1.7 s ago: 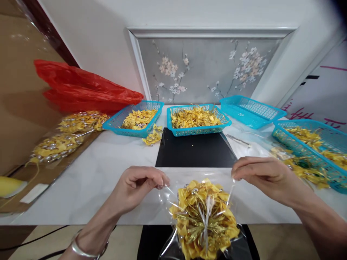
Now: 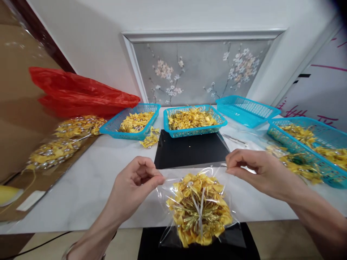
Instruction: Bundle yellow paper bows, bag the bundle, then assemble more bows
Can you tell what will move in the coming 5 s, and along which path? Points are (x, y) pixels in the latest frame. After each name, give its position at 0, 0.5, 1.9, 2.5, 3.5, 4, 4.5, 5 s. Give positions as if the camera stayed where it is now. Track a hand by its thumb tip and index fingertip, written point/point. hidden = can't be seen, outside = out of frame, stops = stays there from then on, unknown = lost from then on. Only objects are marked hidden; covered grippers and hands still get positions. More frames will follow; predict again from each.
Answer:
clear plastic bag of bundled yellow bows: (199, 208) (200, 208) (198, 215) (202, 214) (205, 212) (203, 216) (203, 214) (204, 212)
left hand: (161, 176)/(153, 172) (160, 176)/(155, 171) (185, 184)/(185, 188) (171, 186)/(178, 172) (171, 180)/(171, 191) (182, 177)/(177, 186) (188, 184)/(180, 185) (188, 184)/(183, 182)
right hand: (228, 169)/(230, 173) (229, 170)/(233, 175) (217, 173)/(219, 174) (229, 171)/(222, 170) (225, 172)/(233, 178) (226, 175)/(235, 183) (227, 176)/(238, 183) (216, 173)/(219, 174)

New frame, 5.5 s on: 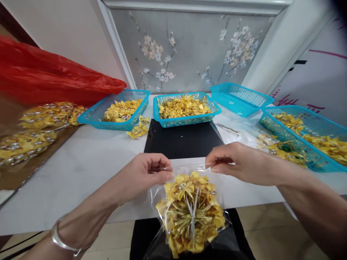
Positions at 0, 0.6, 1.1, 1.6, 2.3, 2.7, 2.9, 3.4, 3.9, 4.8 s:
clear plastic bag of bundled yellow bows: (190, 209) (185, 218) (181, 223) (179, 225) (168, 202) (173, 194) stops
left hand: (176, 176)/(172, 175) (164, 190)/(171, 171) (196, 187)/(190, 198) (190, 191)/(188, 192) (192, 161)/(192, 167) (198, 203)/(204, 187) (200, 200)/(206, 187) (202, 202)/(207, 189) (202, 203)/(207, 189) (201, 204)/(207, 200)
right hand: (213, 168)/(209, 172) (214, 176)/(203, 174) (205, 171)/(196, 170) (201, 168)/(213, 183) (214, 172)/(199, 171) (224, 179)/(209, 175) (226, 179)/(216, 177) (226, 183)/(214, 182) (224, 174)/(215, 176) (221, 160)/(216, 166)

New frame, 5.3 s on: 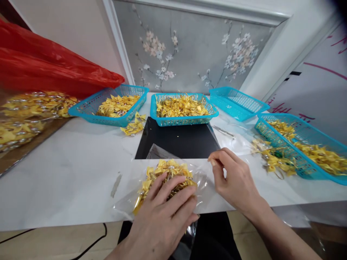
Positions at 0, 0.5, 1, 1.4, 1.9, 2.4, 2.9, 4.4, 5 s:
clear plastic bag of bundled yellow bows: (165, 195) (164, 196) (167, 197) (168, 197) (167, 197) (173, 194) (170, 191) (168, 195) (174, 194)
left hand: (192, 206)/(198, 204) (160, 142)/(158, 148) (193, 183)/(191, 155) (193, 183)/(191, 157) (192, 186)/(189, 157) (168, 139)/(165, 153) (167, 141)/(166, 151) (147, 154)/(142, 159) (152, 154)/(143, 163)
right hand: (216, 162)/(210, 164) (211, 167)/(208, 172) (209, 159)/(208, 164) (208, 156)/(206, 160) (209, 157)/(207, 161) (223, 163)/(218, 165) (234, 171)/(222, 174) (213, 165)/(208, 170) (214, 163)/(216, 170)

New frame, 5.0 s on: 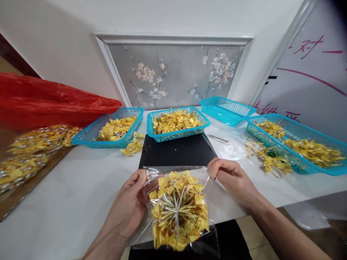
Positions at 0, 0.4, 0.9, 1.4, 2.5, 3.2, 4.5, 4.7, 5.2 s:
clear plastic bag of bundled yellow bows: (178, 209) (178, 209) (176, 207) (175, 210) (174, 231) (172, 236) (173, 222) (175, 218) (172, 224)
left hand: (153, 173)/(147, 182) (154, 172)/(150, 178) (151, 172)/(147, 180) (149, 174)/(145, 181) (151, 198)/(151, 190) (140, 193)/(146, 183) (155, 178)/(156, 182) (155, 177)/(155, 186) (158, 179)/(155, 172)
right hand: (213, 173)/(215, 180) (215, 174)/(210, 179) (214, 162)/(209, 164) (196, 174)/(196, 157) (172, 184)/(177, 193) (171, 186)/(173, 196) (199, 184)/(199, 185) (202, 179)/(200, 182) (198, 174)/(193, 180)

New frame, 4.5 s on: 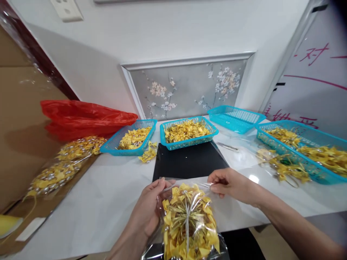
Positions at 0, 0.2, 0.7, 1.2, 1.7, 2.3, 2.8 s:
clear plastic bag of bundled yellow bows: (188, 220) (190, 218) (188, 220) (195, 224) (194, 224) (196, 223) (193, 225)
left hand: (171, 180)/(172, 184) (171, 178)/(171, 187) (175, 180)/(171, 175) (175, 197)/(178, 183) (170, 200)/(176, 183) (164, 198)/(169, 181) (176, 198)/(173, 196)
right hand: (211, 187)/(211, 189) (213, 183)/(211, 186) (210, 177)/(205, 182) (212, 175)/(209, 178) (208, 178)/(216, 188) (214, 179)/(228, 190) (210, 177)/(221, 190)

